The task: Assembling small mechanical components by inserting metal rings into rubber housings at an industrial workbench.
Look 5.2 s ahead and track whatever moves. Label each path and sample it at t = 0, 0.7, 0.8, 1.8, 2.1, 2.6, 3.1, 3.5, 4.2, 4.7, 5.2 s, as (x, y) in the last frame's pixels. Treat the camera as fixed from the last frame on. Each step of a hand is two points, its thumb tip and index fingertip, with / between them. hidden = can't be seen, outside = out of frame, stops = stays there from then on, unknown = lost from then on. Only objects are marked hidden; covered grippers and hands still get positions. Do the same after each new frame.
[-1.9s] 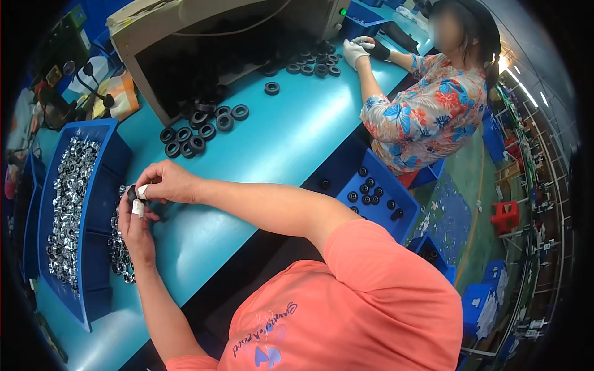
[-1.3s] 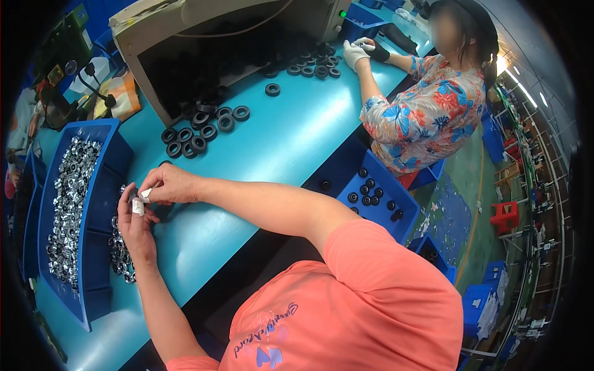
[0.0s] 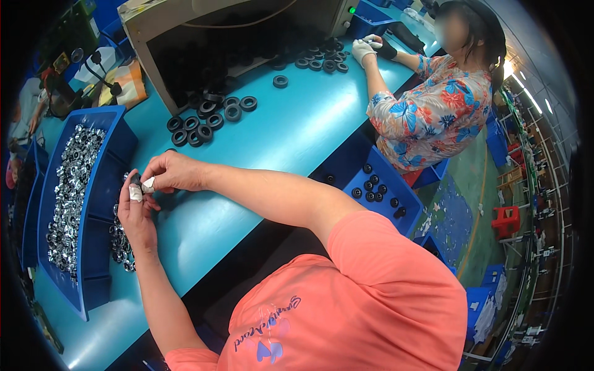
left hand: (135, 186)/(136, 173) (134, 189)/(136, 187) (133, 189)/(136, 188) (135, 187)/(142, 186) (133, 186)/(137, 178) stops
right hand: (148, 190)/(145, 189) (148, 191)/(145, 185) (148, 190)/(144, 183) (148, 191)/(145, 177) (148, 192)/(141, 178) stops

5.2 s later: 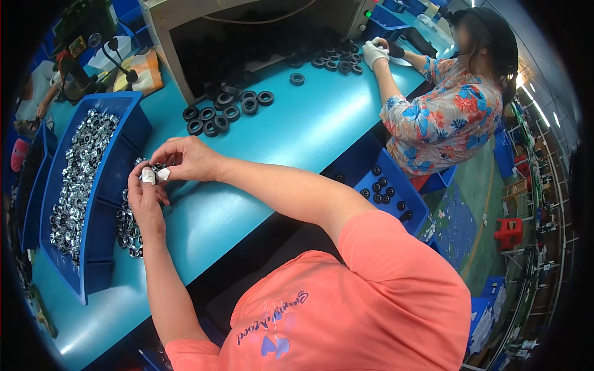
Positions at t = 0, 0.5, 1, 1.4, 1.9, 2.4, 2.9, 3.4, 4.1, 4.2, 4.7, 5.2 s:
left hand: (145, 171)/(150, 162) (145, 172)/(149, 163) (145, 171)/(149, 162) (146, 171)/(151, 160) (144, 169)/(156, 158) (163, 170)/(162, 157) (152, 176)/(152, 162) (151, 171)/(152, 158) (148, 169)/(151, 158) (151, 169)/(152, 158) (150, 170)/(153, 159) (155, 173)/(152, 156)
right hand: (159, 181)/(154, 165) (161, 181)/(155, 166) (159, 180)/(156, 164) (163, 177)/(156, 160) (165, 173)/(159, 157) (164, 174)/(159, 162) (157, 174)/(155, 175) (154, 172)/(155, 171) (155, 171)/(154, 170) (157, 166)/(154, 167) stops

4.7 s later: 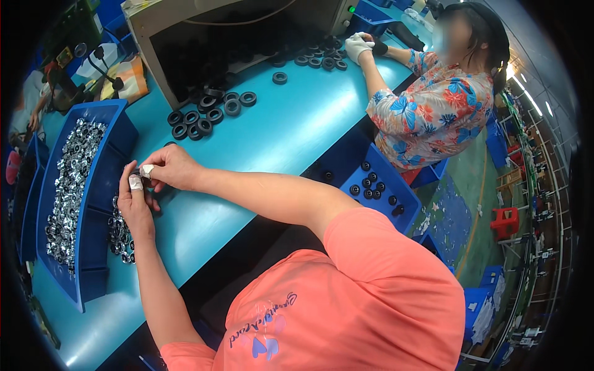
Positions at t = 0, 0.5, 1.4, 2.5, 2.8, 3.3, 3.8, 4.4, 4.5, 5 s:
black rubber tire: (137, 174) (137, 176) (145, 177) stops
left hand: (137, 177)/(139, 165) (142, 179)/(138, 162) (155, 181)/(141, 160) stops
right hand: (144, 171)/(140, 175) (143, 171)/(142, 174) (145, 183)/(145, 171) stops

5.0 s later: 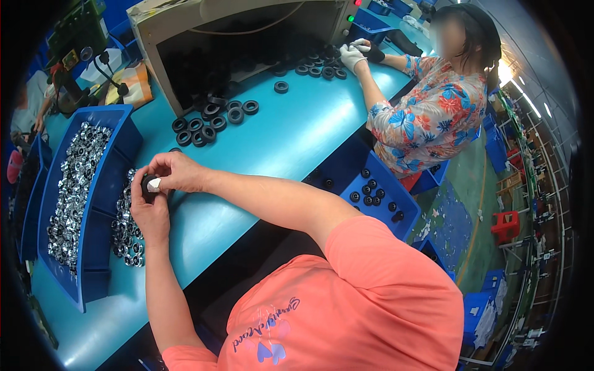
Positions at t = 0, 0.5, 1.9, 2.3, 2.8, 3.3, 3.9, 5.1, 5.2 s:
right hand: (152, 189)/(151, 180) (153, 188)/(150, 178) (153, 189)/(151, 181) (154, 188)/(152, 182) (155, 187)/(152, 181) (154, 189)/(156, 187) (154, 192)/(157, 192) (153, 190)/(153, 188) (153, 190)/(152, 187)

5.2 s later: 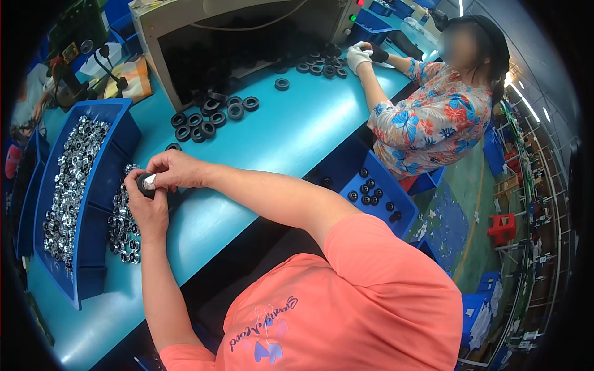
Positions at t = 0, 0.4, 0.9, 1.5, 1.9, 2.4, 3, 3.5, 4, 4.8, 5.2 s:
black rubber tire: (145, 183) (147, 183) (154, 168) (154, 168) (145, 181) (148, 180) (141, 178) (127, 298) hidden hidden hidden
chrome wheel hub: hidden hidden hidden (154, 168) (151, 171) (146, 174) (140, 178) hidden hidden hidden hidden
black rubber tire: (251, 103) (251, 103) (251, 103) (251, 103) (251, 103) (251, 103) (251, 103) (251, 103) (251, 103) (186, 151) (133, 184)
left hand: (158, 182)/(142, 172) (160, 181)/(144, 171) (164, 176)/(147, 159) (168, 176)/(152, 162) (157, 179)/(143, 164) (159, 181)/(144, 166) (123, 180)/(156, 171) (141, 248)/(145, 242) (157, 335)/(149, 332) (163, 166)/(172, 155) (146, 186)/(130, 166)
right hand: (150, 187)/(150, 184) (151, 187)/(152, 181) (157, 160)/(156, 170) (159, 159)/(157, 167) (151, 181)/(158, 175) (149, 182)/(161, 176) (171, 134)/(174, 149) (176, 172)/(189, 164) (250, 119)/(252, 94) (195, 161)/(180, 129) (166, 167)/(148, 156)

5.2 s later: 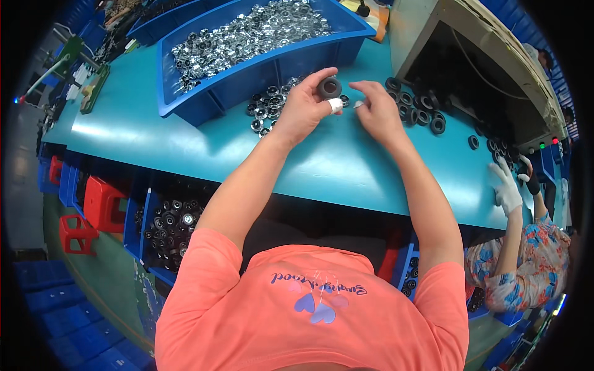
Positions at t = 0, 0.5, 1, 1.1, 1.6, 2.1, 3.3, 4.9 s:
black rubber tire: (329, 88) (330, 86) (332, 94) (334, 95) (337, 98) (325, 99) (335, 98) (337, 97)
chrome wheel hub: (344, 100) (355, 102) (358, 96) (357, 97) (350, 102) (339, 104) (336, 102) hidden
left hand: (340, 102)/(339, 74) (319, 81)/(340, 82) (316, 82)/(341, 88) (317, 83)/(341, 89) (327, 88)/(343, 90) (330, 99)/(336, 89) (333, 98)/(341, 91) (345, 102)/(345, 87)
right hand: (360, 106)/(354, 83) (353, 111)/(353, 94) (356, 106)/(354, 87) (355, 108)/(354, 88) (349, 113)/(354, 95) (345, 111)/(345, 98) (339, 111)/(338, 101) (352, 108)/(345, 97)

